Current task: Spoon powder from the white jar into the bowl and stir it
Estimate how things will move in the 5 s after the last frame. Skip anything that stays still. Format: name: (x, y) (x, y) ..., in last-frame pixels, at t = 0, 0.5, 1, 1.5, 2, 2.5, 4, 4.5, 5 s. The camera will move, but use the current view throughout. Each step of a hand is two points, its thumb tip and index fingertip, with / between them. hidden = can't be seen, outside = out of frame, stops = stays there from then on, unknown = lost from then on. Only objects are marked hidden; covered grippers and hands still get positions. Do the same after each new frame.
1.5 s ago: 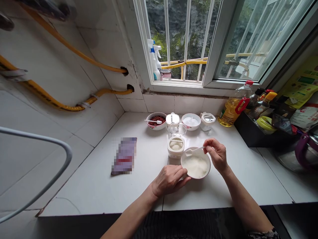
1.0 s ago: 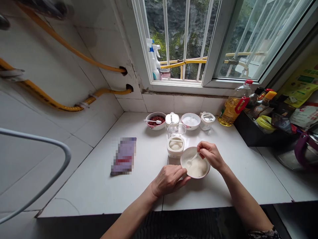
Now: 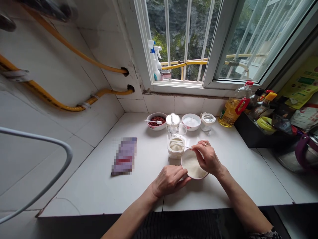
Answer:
small white plastic spoon: (186, 147) (198, 156) (196, 157) (196, 156) (195, 152) (185, 147) (187, 145) (197, 136) (198, 138)
left hand: (189, 177)/(186, 176) (189, 177)/(186, 176) (189, 177)/(186, 176) (189, 177)/(186, 176) (189, 177)/(186, 176) (189, 177)/(186, 176) (189, 177)/(186, 176) (206, 197)/(210, 186) (222, 203)/(223, 200)
right hand: (196, 151)/(191, 153) (204, 151)/(201, 155) (203, 151)/(201, 153) (204, 149)/(202, 151) (205, 146)/(204, 148) (196, 149)/(191, 152) (198, 147)/(196, 149) (206, 140)/(206, 140) (208, 140)/(206, 139)

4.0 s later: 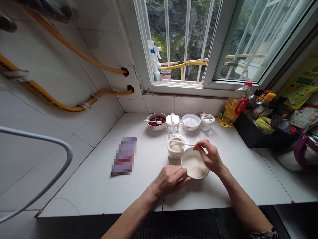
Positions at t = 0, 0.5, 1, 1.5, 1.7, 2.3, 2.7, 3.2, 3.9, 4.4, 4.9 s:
small white plastic spoon: (187, 145) (197, 136) (198, 138) (206, 154) (206, 159) (200, 154) (196, 160) (191, 156) (196, 155) (196, 159) (195, 152)
left hand: (189, 176)/(186, 175) (206, 196)/(209, 186) (222, 202)/(222, 200) (189, 178)/(188, 172) (188, 177)/(188, 173) (191, 181)/(194, 177) (190, 179)/(185, 175) stops
right hand: (197, 147)/(195, 149) (205, 140)/(205, 140) (207, 140)/(206, 139) (213, 148)/(210, 151) (212, 154)/(207, 156) (205, 149)/(200, 152) (199, 155)/(197, 161) (195, 154)/(191, 158) (202, 148)/(199, 150) (201, 153)/(197, 156) (203, 145)/(201, 146)

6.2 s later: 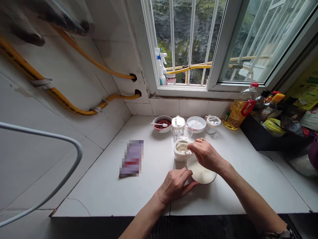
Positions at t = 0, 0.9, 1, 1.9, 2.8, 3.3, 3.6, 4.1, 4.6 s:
small white plastic spoon: (186, 151) (187, 147) (190, 146) (198, 162) (192, 146) (203, 155) (202, 160) (203, 157) (197, 147)
right hand: (193, 148)/(188, 153) (195, 144)/(192, 148) (198, 141)/(196, 144) (204, 156)/(200, 159) (202, 149)/(198, 149) (211, 149)/(209, 151) (208, 155)/(204, 158) (210, 149)/(208, 152) (207, 144)/(205, 144)

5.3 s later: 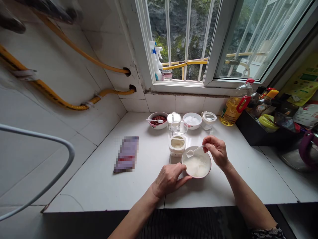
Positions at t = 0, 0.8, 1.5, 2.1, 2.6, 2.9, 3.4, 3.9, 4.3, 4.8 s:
small white plastic spoon: (195, 150) (195, 153) (186, 144) (196, 153) (196, 151) (196, 149) (191, 139) (194, 144) (191, 156) (196, 151)
right hand: (205, 144)/(203, 146) (202, 146)/(201, 147) (195, 145)/(193, 146) (202, 148)/(199, 150) (203, 144)/(202, 145) (205, 142)/(202, 143) (200, 139)/(199, 139) (203, 142)/(202, 142) (199, 151)/(194, 154) (204, 144)/(203, 145)

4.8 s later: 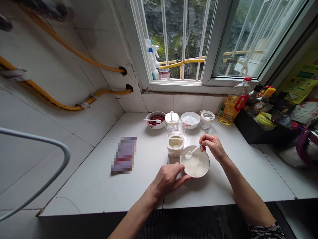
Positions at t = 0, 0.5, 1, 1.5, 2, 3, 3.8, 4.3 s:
small white plastic spoon: (194, 150) (192, 147) (184, 145) (197, 155) (197, 155) (197, 151) (185, 143) (191, 160)
right hand: (202, 143)/(201, 144) (200, 141)/(199, 141) (194, 146)/(190, 148) (203, 148)/(201, 152) (203, 147)/(201, 149) (204, 143)/(203, 144) (196, 145)/(192, 148) (198, 153)/(196, 157)

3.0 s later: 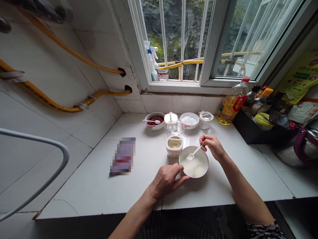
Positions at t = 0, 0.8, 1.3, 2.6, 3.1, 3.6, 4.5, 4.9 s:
small white plastic spoon: (196, 151) (183, 144) (190, 160) (185, 141) (192, 151) (191, 155) (189, 143) (184, 143)
right hand: (203, 144)/(202, 145) (195, 145)/(191, 148) (197, 154)/(195, 157) (194, 142)/(193, 143) (202, 146)/(199, 150) (199, 148)/(198, 150) (199, 140)/(198, 141) (196, 145)/(193, 148)

